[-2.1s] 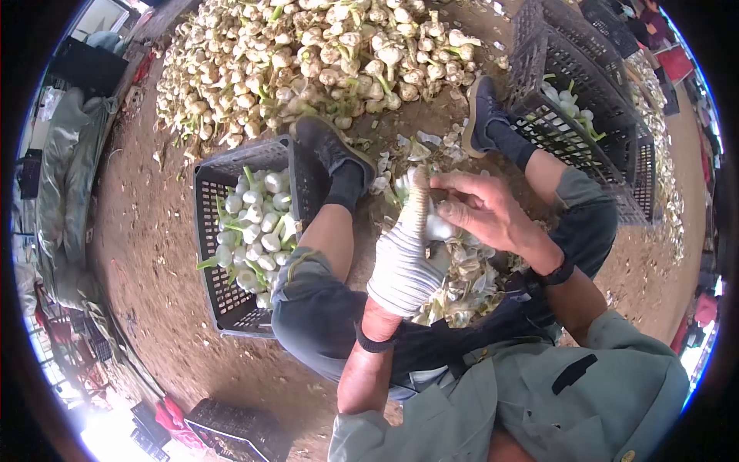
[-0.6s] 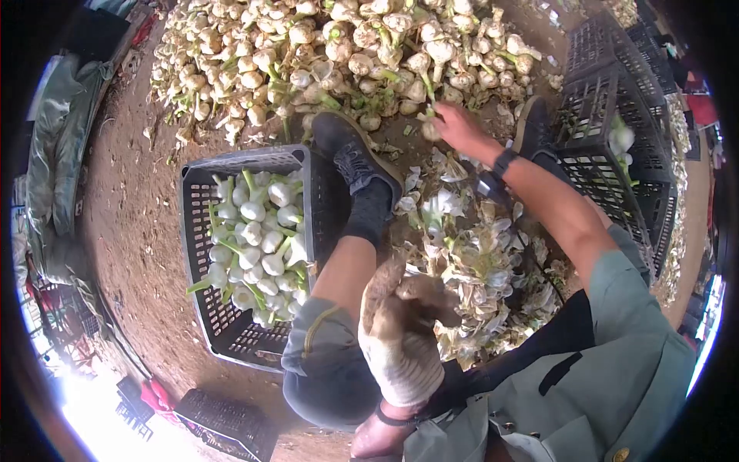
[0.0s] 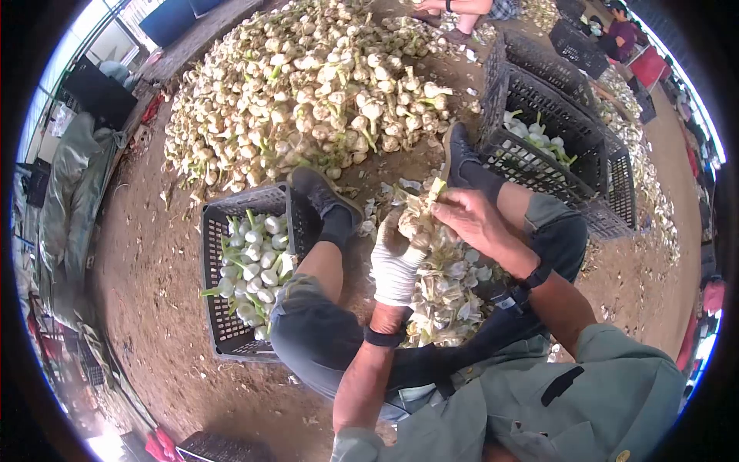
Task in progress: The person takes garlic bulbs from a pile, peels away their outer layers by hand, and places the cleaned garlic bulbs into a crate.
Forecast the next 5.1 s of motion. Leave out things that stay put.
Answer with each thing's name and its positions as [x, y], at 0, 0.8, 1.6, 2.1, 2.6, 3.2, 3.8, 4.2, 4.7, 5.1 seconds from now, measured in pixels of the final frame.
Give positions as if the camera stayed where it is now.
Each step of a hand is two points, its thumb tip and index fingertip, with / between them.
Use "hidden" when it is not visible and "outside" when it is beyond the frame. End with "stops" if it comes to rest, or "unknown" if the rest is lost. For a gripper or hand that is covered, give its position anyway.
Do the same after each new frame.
garlic bulb: [418, 224] [416, 233] [419, 243] [425, 233] [392, 241] [408, 247] [419, 252] [397, 258] [548, 113] hidden
left hand: [426, 230]/[401, 204] [381, 222]/[413, 218] [408, 235]/[400, 208] [443, 241]/[400, 204] [368, 224]/[378, 212] [378, 225]/[409, 219] [410, 242]/[405, 217] [375, 238]/[385, 212] [424, 231]/[415, 210] [398, 214]/[405, 208]
right hand: [434, 205]/[435, 211] [438, 210]/[431, 220] [435, 228]/[428, 230] [447, 228]/[443, 236] [458, 265]/[466, 243] [432, 237]/[432, 224] [441, 236]/[450, 231] [442, 257]/[443, 247] [496, 132]/[484, 138] [391, 131]/[374, 119]

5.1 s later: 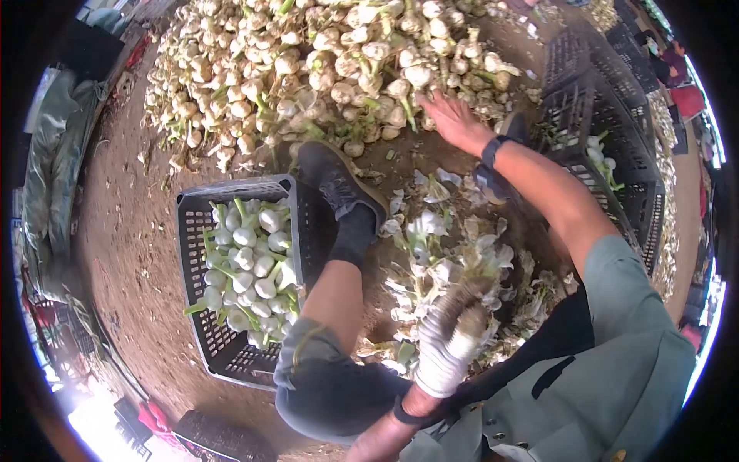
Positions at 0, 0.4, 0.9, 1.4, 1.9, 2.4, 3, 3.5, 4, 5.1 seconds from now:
garlic bulb: hidden [442, 136] [499, 320] [505, 331] [492, 339] [503, 350] [506, 362] [486, 343] [483, 367] [489, 353]
left hand: [481, 309]/[481, 282] [476, 304]/[471, 276] [512, 335]/[484, 285] [513, 338]/[500, 321] [463, 312]/[501, 312] [524, 376]/[498, 310] [483, 345]/[514, 315] [482, 304]/[486, 284] [477, 364]/[492, 319] [494, 338]/[492, 306]
right hand: [446, 113]/[425, 90] [446, 119]/[451, 112] [531, 304]/[523, 306] [533, 306]/[530, 318] [530, 326]/[520, 334] [532, 321]/[523, 318] [544, 353]/[534, 348] [494, 348]/[494, 336] [496, 351]/[511, 315] [500, 361]/[515, 357]

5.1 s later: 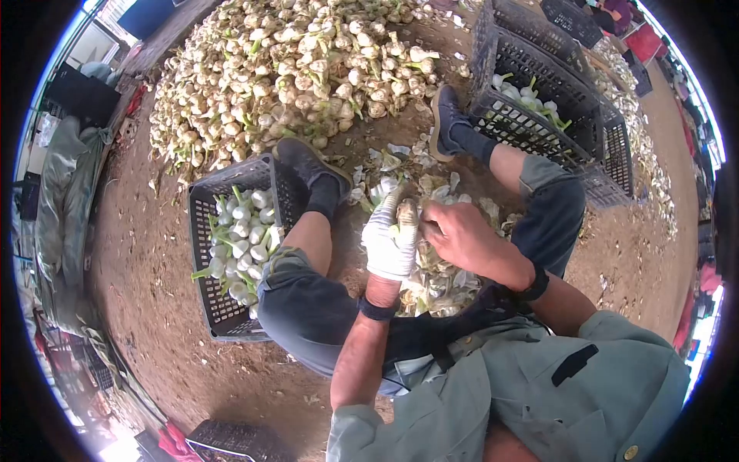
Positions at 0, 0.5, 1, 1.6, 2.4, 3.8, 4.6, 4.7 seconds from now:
garlic bulb: [413, 222] [421, 226] [422, 213] [400, 208] [421, 220] hidden hidden hidden
garlic bulb with long green stem: hidden hidden hidden hidden hidden hidden [434, 214] [417, 209]
left hand: [408, 201]/[406, 186] [418, 215]/[417, 183] [389, 192]/[412, 196] [375, 194]/[397, 183] [400, 191]/[404, 191] [398, 187]/[379, 178] [448, 211]/[438, 191] [431, 203]/[425, 192]
right hand: [427, 228]/[438, 220] [437, 213]/[442, 207] [451, 200]/[452, 193] [454, 184]/[451, 185] [440, 196]/[417, 214] [395, 160]/[394, 153] [435, 157]/[441, 182] [440, 158]/[447, 184]

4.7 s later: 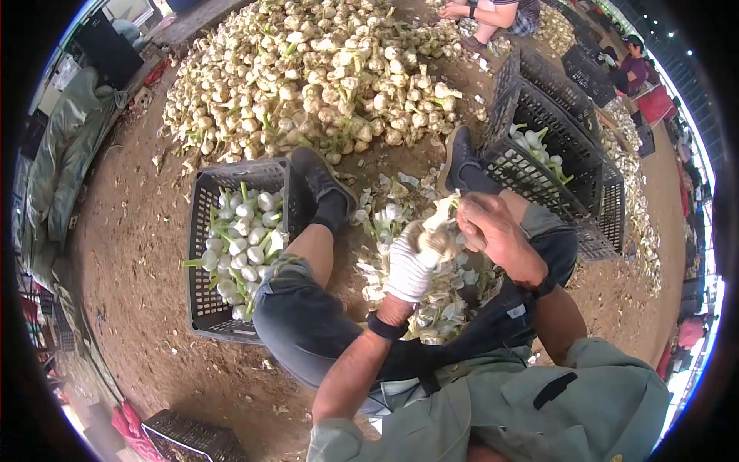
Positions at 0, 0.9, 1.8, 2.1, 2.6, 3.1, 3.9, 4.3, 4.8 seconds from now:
left hand: [448, 235]/[441, 224] [447, 246]/[430, 213] [431, 237]/[422, 210] [439, 243]/[408, 205] [415, 229]/[423, 204] [451, 241]/[413, 202] [403, 225]/[424, 210] [392, 214]/[434, 213] [401, 212]/[435, 221]
right hand: [467, 196]/[466, 221] [448, 226]/[446, 225] [459, 218]/[453, 227] [451, 232]/[449, 230] [453, 219]/[444, 221] [452, 219]/[445, 224] [449, 234]/[442, 233] stops

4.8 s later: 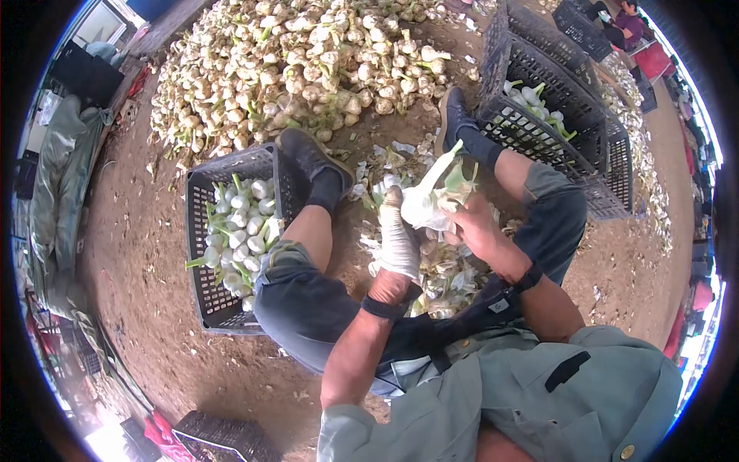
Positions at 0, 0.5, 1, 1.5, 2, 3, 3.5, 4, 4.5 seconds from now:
garlic bulb with long green stem: [421, 208] [422, 207] [378, 206] [409, 224] [404, 225] [414, 225] [420, 217] [423, 213] [533, 104]
left hand: [390, 183]/[429, 190] [395, 191]/[424, 182] [344, 184]/[377, 179] [373, 211]/[409, 188] [359, 201]/[407, 188] [399, 205]/[406, 181] [399, 195]/[416, 190] [409, 195]/[413, 184] [431, 204]/[421, 186]
right hand: [440, 202]/[432, 200] [449, 192]/[440, 192] [436, 237]/[429, 234] [423, 234]/[421, 218] [440, 218]/[431, 207] [450, 199]/[446, 197] [450, 188]/[446, 198] [449, 199]/[442, 199] [557, 100]/[531, 96]

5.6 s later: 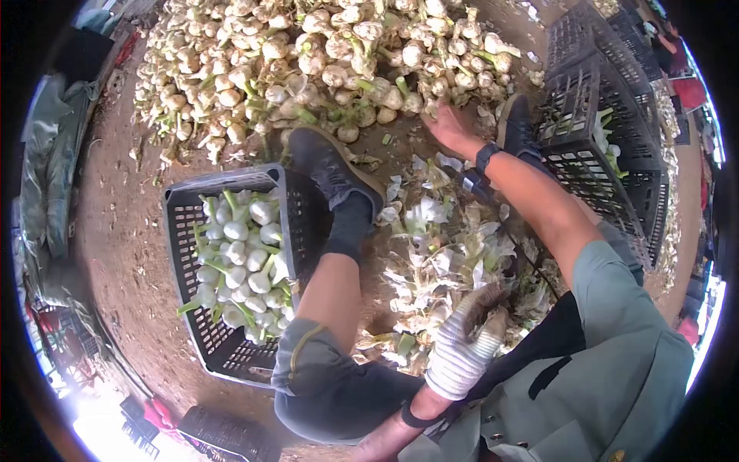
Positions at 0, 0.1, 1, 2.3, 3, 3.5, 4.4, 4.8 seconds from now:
garlic bulb: [433, 110] [433, 106] [495, 302] [505, 329] [505, 341] [503, 337] [507, 343] [512, 330]
left hand: [503, 313]/[494, 285] [501, 310]/[491, 280] [496, 316]/[476, 264] [516, 350]/[499, 310] [478, 338]/[505, 309] [486, 326]/[514, 323] [484, 327]/[510, 299] [527, 337]/[499, 301]
right hand: [425, 116]/[441, 101] [427, 110]/[442, 94] [534, 283]/[518, 278] [534, 307]/[529, 312] [541, 333]/[530, 344] [530, 330]/[518, 330] [546, 333]/[521, 329] [547, 319]/[528, 320]

